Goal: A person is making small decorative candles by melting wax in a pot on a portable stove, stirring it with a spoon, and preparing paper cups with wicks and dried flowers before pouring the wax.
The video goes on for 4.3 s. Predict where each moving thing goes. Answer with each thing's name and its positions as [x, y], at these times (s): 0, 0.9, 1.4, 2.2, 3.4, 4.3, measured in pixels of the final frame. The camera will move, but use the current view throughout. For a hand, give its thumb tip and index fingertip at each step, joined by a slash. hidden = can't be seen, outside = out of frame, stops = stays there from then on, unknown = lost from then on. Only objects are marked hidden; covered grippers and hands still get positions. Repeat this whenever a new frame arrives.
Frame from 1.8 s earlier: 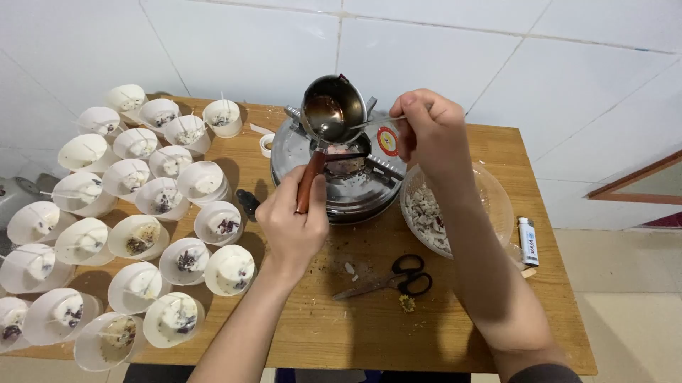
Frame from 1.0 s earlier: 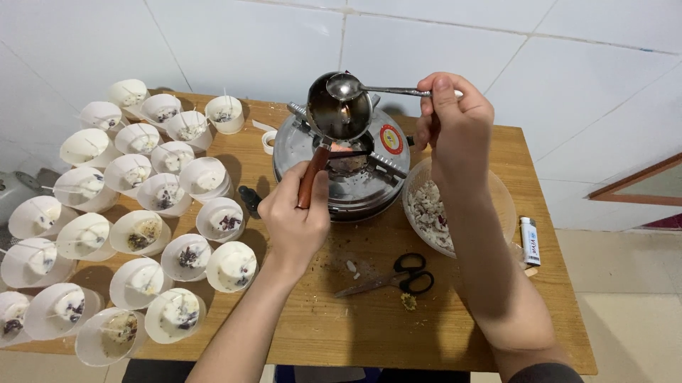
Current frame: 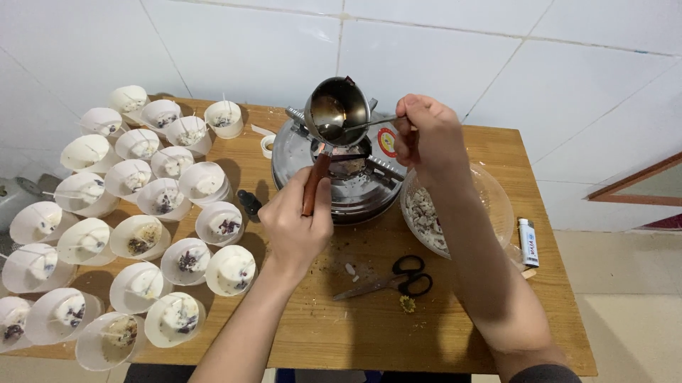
small steel pot with wooden handle: [337, 112] [340, 114] [340, 113] [342, 114] [342, 117] [346, 123]
metal spoon: [373, 122] [399, 97] [379, 120] [383, 117] [374, 127] [356, 144]
right hand: [408, 96]/[398, 112] [448, 81]/[423, 103] [396, 104]/[390, 126] [408, 106]/[394, 125] [386, 112]/[385, 134] [362, 133]/[354, 147]

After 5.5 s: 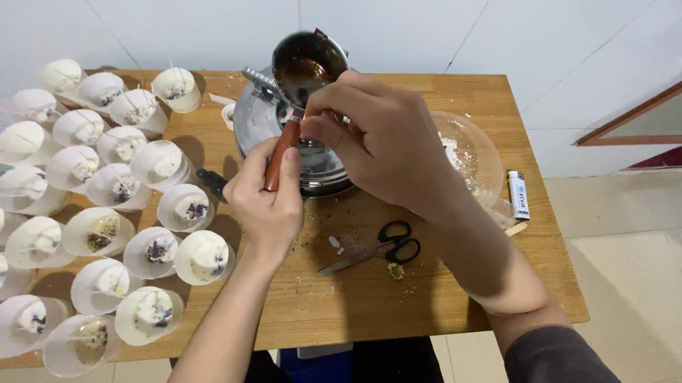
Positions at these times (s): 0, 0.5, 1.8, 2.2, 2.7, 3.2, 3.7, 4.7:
metal spoon: hidden [353, 66] [356, 56] [345, 74] [362, 49] [358, 59] [344, 78] [343, 71]
right hand: [304, 122]/[312, 121] [359, 54]/[354, 72] [388, 28]/[371, 53] [376, 43]/[367, 61] [409, 14]/[387, 39] [396, 25]/[379, 56] [385, 38]/[368, 60] [374, 39]/[362, 72]

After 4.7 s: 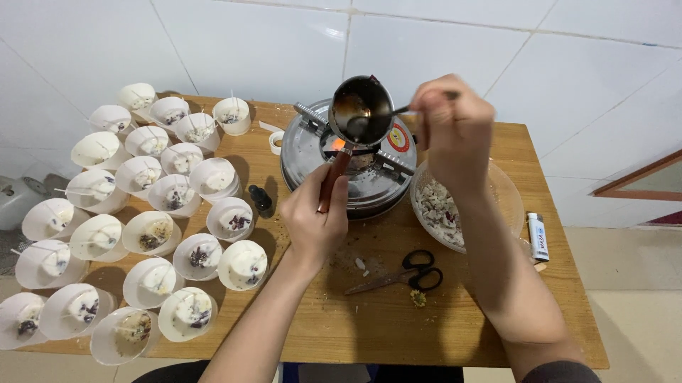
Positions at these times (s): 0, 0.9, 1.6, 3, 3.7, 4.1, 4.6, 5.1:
metal spoon: [397, 111] [406, 107] [403, 100] [410, 96] [420, 89] [415, 106] [407, 113] [416, 106]
right hand: [429, 88]/[412, 112] [432, 89]/[416, 110] [452, 74]/[430, 88] [463, 72]/[438, 86] [457, 72]/[435, 93] [452, 84]/[424, 106] [443, 86]/[416, 111] [461, 85]/[428, 106]

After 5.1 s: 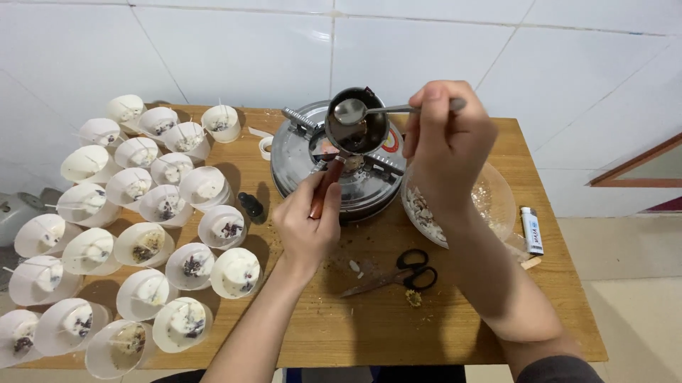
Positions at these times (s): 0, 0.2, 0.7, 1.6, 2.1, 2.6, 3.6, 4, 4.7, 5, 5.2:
metal spoon: [396, 109] [384, 116] [402, 115] [390, 117] [387, 114] [432, 82] [402, 95] [387, 112] [376, 126] [382, 116] [373, 131]
right hand: [439, 86]/[409, 108] [419, 91]/[393, 115] [447, 91]/[415, 110] [429, 91]/[403, 112] [420, 89]/[399, 110] [479, 74]/[449, 87] [429, 86]/[414, 100] [390, 101]/[389, 118] [380, 113]/[379, 123] [389, 105]/[386, 120] [377, 115]/[377, 128]

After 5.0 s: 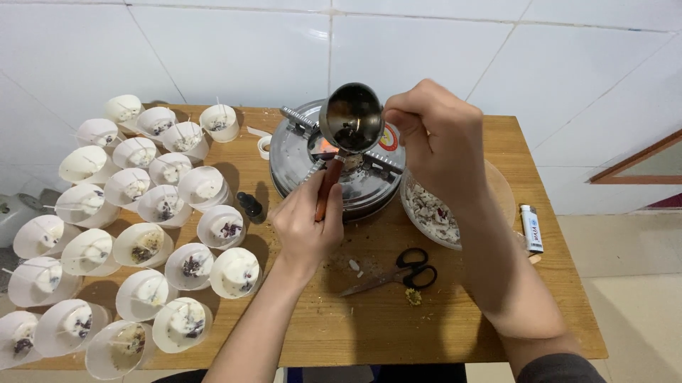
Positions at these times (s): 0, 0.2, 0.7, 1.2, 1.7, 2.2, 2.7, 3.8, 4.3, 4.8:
small steel pot with wooden handle: [352, 118] [353, 121] [353, 121] [351, 118] [353, 119] [343, 113] [350, 118] [352, 140] [328, 266] [320, 285]
metal spoon: [380, 115] [372, 130] [376, 123] [373, 124] [384, 121] [382, 105] [399, 100] [391, 123] [336, 269] [349, 295]
left hand: [335, 181]/[330, 175] [338, 182]/[332, 176] [339, 183]/[331, 177] [336, 183]/[330, 175] [338, 182]/[333, 176] [324, 178]/[322, 173] [332, 184]/[327, 177] [328, 205]/[324, 196] [309, 340]/[307, 328] [314, 348]/[308, 337]
right hand: [387, 103]/[384, 119] [375, 114]/[375, 127] [383, 112]/[380, 123] [380, 116]/[376, 125] [398, 94]/[393, 121] [422, 79]/[405, 91] [432, 81]/[413, 102] [411, 106]/[396, 126] [333, 264]/[348, 260] [380, 316]/[344, 294]

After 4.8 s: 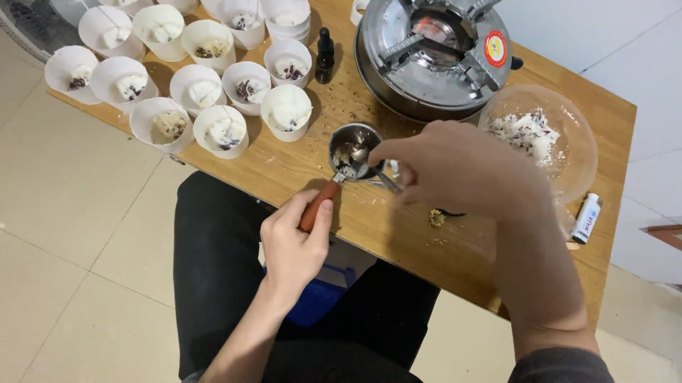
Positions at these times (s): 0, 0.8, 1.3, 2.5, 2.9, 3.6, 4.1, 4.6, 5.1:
small steel pot with wooden handle: [355, 152] [362, 148] [367, 148] [367, 148] [367, 148] [367, 148] [365, 147] [349, 133] [350, 133]
metal spoon: [379, 173] [358, 175] stops
black-handled scissors: [410, 196] [410, 196] [410, 196] [410, 196] [410, 196] [480, 210] stops
empty translucent white cup: [286, 11] [286, 11] [286, 15] [278, 86] [406, 252] [424, 198] [438, 186] hidden hidden
left hand: [327, 202]/[323, 195] [322, 198]/[321, 177] [273, 37]/[274, 10] [262, 130]/[274, 135] [392, 281]/[408, 278] [408, 250]/[409, 240] [329, 201]/[314, 180] [320, 190]/[311, 183] [321, 188]/[313, 183]
right hand: [403, 200]/[376, 170] [449, 186]/[442, 142] [485, 215]/[474, 178] [537, 200]/[523, 159] [447, 190]/[436, 166] [472, 226]/[477, 209] [439, 176]/[444, 154] [394, 165]/[400, 168] [388, 176]/[389, 170]

